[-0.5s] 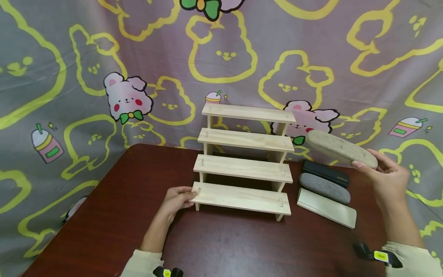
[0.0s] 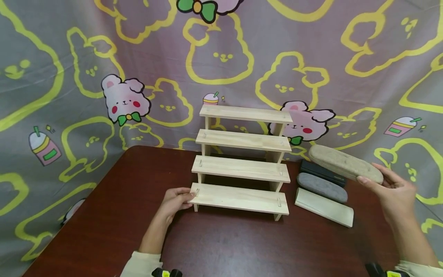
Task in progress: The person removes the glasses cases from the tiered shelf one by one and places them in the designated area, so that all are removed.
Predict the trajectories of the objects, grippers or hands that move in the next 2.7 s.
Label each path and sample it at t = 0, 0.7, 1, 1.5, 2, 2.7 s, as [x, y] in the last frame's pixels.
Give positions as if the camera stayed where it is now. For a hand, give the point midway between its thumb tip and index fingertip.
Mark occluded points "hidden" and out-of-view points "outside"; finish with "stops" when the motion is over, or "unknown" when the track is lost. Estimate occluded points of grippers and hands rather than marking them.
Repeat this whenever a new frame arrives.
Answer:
tan oval glasses case: [345, 165] [350, 192] [344, 205] [331, 222] [326, 228] [324, 231]
right hand: [366, 171] [372, 197] [366, 206] [350, 220] [345, 231] [342, 241]

